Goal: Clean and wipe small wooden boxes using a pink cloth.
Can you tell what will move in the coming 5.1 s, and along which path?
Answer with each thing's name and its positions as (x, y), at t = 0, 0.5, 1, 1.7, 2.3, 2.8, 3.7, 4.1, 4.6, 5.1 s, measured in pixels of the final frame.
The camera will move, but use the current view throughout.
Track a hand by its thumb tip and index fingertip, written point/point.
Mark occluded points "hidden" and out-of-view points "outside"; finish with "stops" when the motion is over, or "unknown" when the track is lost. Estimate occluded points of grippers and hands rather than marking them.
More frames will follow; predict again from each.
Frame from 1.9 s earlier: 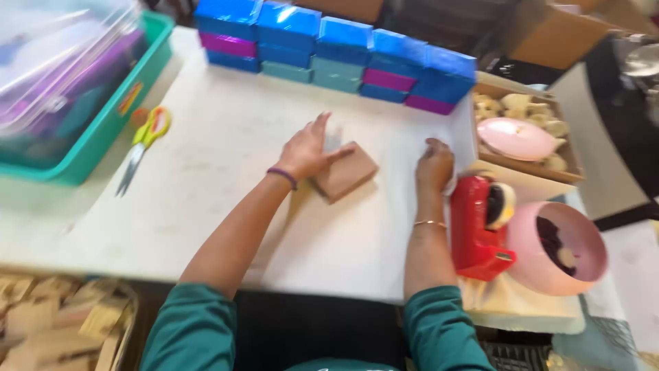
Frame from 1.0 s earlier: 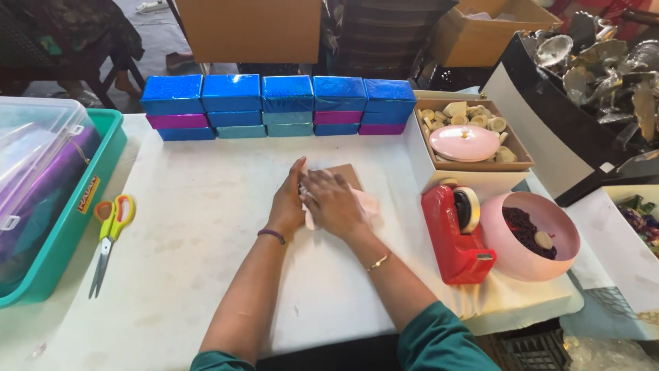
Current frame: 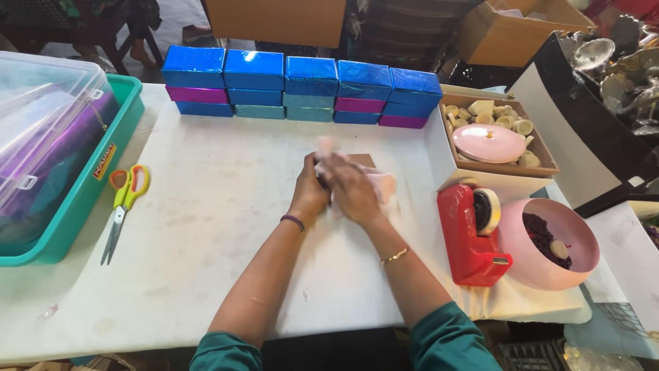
small wooden box base: hidden (332, 176) (332, 180) (330, 171) (333, 176) hidden hidden (348, 192) stops
flat wooden box lid: (350, 167) (338, 167) (339, 174) (329, 159) (336, 167) (340, 152) (373, 176) (369, 196) (363, 197) (335, 163)
pink cloth: (358, 179) (361, 175) (364, 185) (346, 164) (350, 161) (376, 148) (366, 187) (379, 161) (368, 172) (362, 158)
left hand: (335, 184)/(321, 155) (347, 192)/(318, 145) (344, 199)/(329, 156) (338, 181)/(330, 165) (352, 188)/(336, 167) (345, 179)/(332, 161) (353, 216)/(354, 205) (358, 220)/(356, 210) (359, 216)/(361, 195) (355, 190)/(345, 176)
right hand: (332, 175)/(328, 157) (355, 175)/(353, 151) (351, 204)/(350, 161) (338, 189)/(346, 151) (354, 166)/(348, 152) (395, 147)/(381, 142) (338, 190)/(341, 185) (393, 158)/(390, 169) (379, 171)/(377, 171) (362, 158)/(362, 150)

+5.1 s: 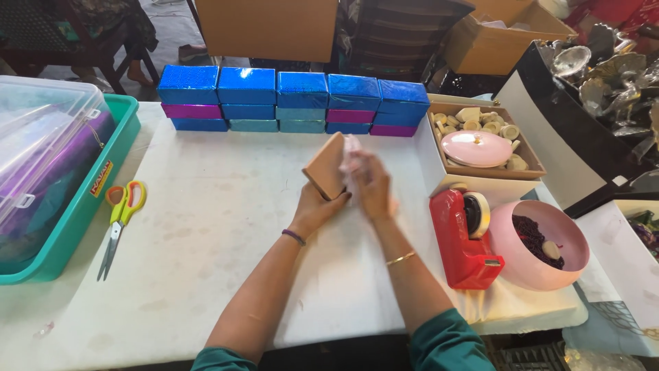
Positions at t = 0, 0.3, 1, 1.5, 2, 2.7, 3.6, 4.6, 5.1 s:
flat wooden box lid: (327, 167) (330, 176) (342, 185) (341, 181) (353, 203) (345, 174) (325, 164) (308, 151) (366, 176)
pink cloth: (353, 162) (338, 147) (356, 145) (331, 166) (363, 165) (389, 200) (355, 171) (384, 165) (400, 169)
left hand: (347, 194)/(338, 180) (346, 198)/(338, 182) (354, 213)/(345, 201) (352, 215)/(345, 194) (355, 226)/(345, 221) (352, 207)/(343, 198) (317, 165)/(334, 162) (320, 170)/(305, 152) (365, 205)/(362, 176)
right hand: (353, 162)/(354, 154) (334, 180)/(328, 157) (354, 165)/(353, 139) (324, 188)/(319, 161) (356, 169)/(351, 173) (393, 164)/(403, 156) (358, 167)/(358, 148) (404, 152)/(393, 147) (426, 156)/(414, 150)

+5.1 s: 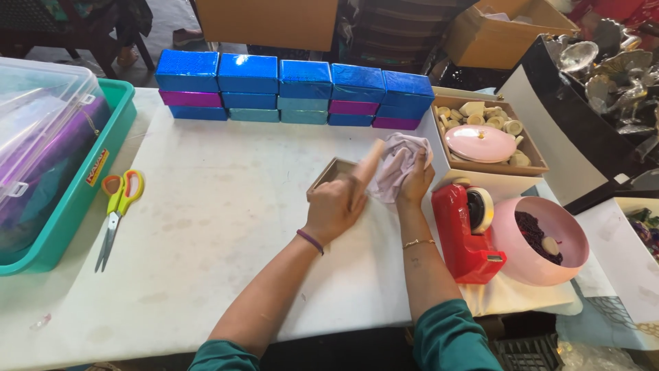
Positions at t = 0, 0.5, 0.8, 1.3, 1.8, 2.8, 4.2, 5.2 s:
flat wooden box lid: (367, 170) (335, 181) (363, 197) (365, 197) (367, 197) (379, 178) (354, 205) (358, 205)
pink cloth: (399, 164) (344, 152) (381, 165) (384, 166) (387, 165) (353, 183) (358, 182) (359, 184)
left hand: (365, 200)/(362, 171) (342, 198)/(340, 182) (357, 216)/(353, 206) (357, 218)/(351, 212) (358, 219)/(353, 212) (354, 219)/(353, 205) (355, 219)/(352, 212) (357, 221)/(354, 205)
right hand: (426, 151)/(414, 144) (336, 181)/(336, 161) (383, 163)/(371, 163) (390, 165)/(374, 163) (392, 167)/(381, 163) (345, 197)/(344, 183) (353, 186)/(352, 179) (351, 185)/(355, 179)

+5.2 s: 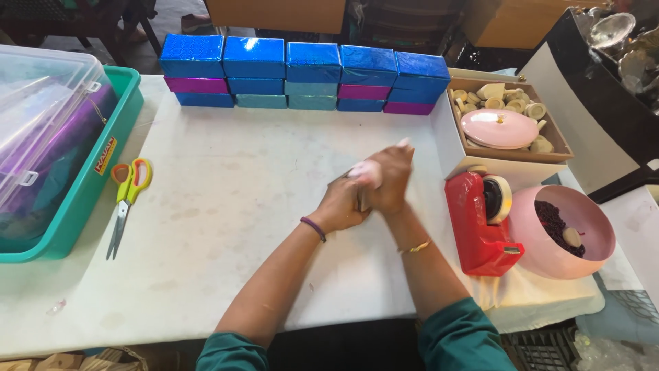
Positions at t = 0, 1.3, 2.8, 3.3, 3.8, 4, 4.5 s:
flat wooden box lid: (367, 193) (357, 180) (373, 189) (390, 171) (378, 189) (373, 189) (370, 191)
pink cloth: (368, 171) (366, 142) (381, 159) (353, 180) (386, 160) (383, 158) (357, 174)
left hand: (366, 209)/(363, 193) (365, 204)/(361, 191) (364, 211)/(362, 201) (366, 213)/(365, 194) (367, 214)/(363, 207) (367, 212)/(362, 206) (367, 211)/(365, 193)
right hand: (358, 172)/(363, 166) (355, 165)/(363, 140) (388, 151)/(386, 151) (342, 184)/(351, 175) (395, 153)/(390, 153) (385, 152)/(387, 151) (349, 181)/(359, 172)

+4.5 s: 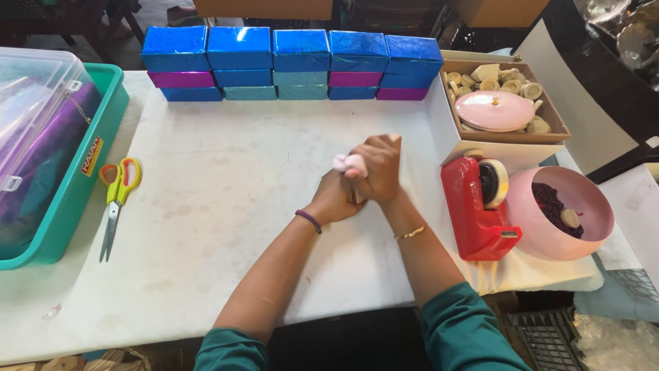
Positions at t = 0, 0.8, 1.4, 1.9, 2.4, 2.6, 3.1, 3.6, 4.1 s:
flat wooden box lid: (366, 180) (369, 181) (381, 158) (364, 180) (378, 158) (366, 182) (376, 160) (373, 174) (363, 179)
pink cloth: (350, 164) (374, 151) (337, 174) (367, 151) (345, 166) (364, 155) (346, 165) (375, 144) (358, 157)
left hand: (363, 200)/(360, 182) (364, 203)/(364, 187) (358, 201)/(358, 181) (365, 202)/(365, 183) (364, 198)/(361, 183) (362, 199)/(363, 185) (361, 198)/(360, 183) (359, 202)/(358, 195) (365, 198)/(361, 190)
right hand: (342, 171)/(352, 161) (379, 144)/(379, 144) (322, 178)/(336, 169) (366, 142)/(370, 143) (336, 170)/(344, 163) (363, 152)/(364, 151) (334, 172)/(346, 162) (386, 136)/(384, 137) (357, 159)/(364, 151)

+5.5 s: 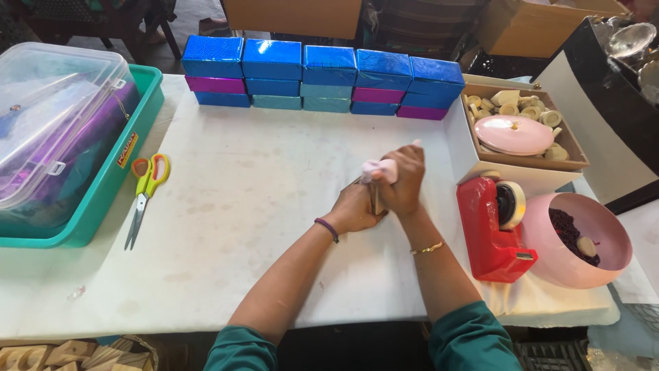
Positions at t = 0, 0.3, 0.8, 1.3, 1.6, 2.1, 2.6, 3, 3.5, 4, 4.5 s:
flat wooden box lid: (380, 193) (397, 171) (386, 191) (385, 192) (387, 190) (389, 193) (384, 192) (385, 192) (368, 149) (345, 154) (354, 158)
pink cloth: (380, 170) (369, 178) (397, 160) (386, 167) (394, 162) (389, 167) (385, 168) (386, 167) (349, 141) (362, 137) (368, 144)
left hand: (385, 214)/(378, 202) (382, 212)/(378, 199) (383, 215)/(380, 199) (385, 213)/(382, 195) (384, 214)/(382, 199) (384, 213)/(382, 203) (387, 213)/(382, 201) (389, 212)/(381, 196) (374, 180)/(367, 155) (346, 153)/(362, 159) (337, 158)/(361, 161)
right hand: (369, 170)/(382, 167) (360, 177)/(370, 175) (398, 154)/(398, 155) (390, 163)/(390, 163) (401, 156)/(400, 156) (395, 164)/(395, 161) (379, 167)/(388, 163) (387, 160)/(389, 163) (349, 172)/(342, 148) (364, 165)/(368, 161) (361, 160)/(355, 131)

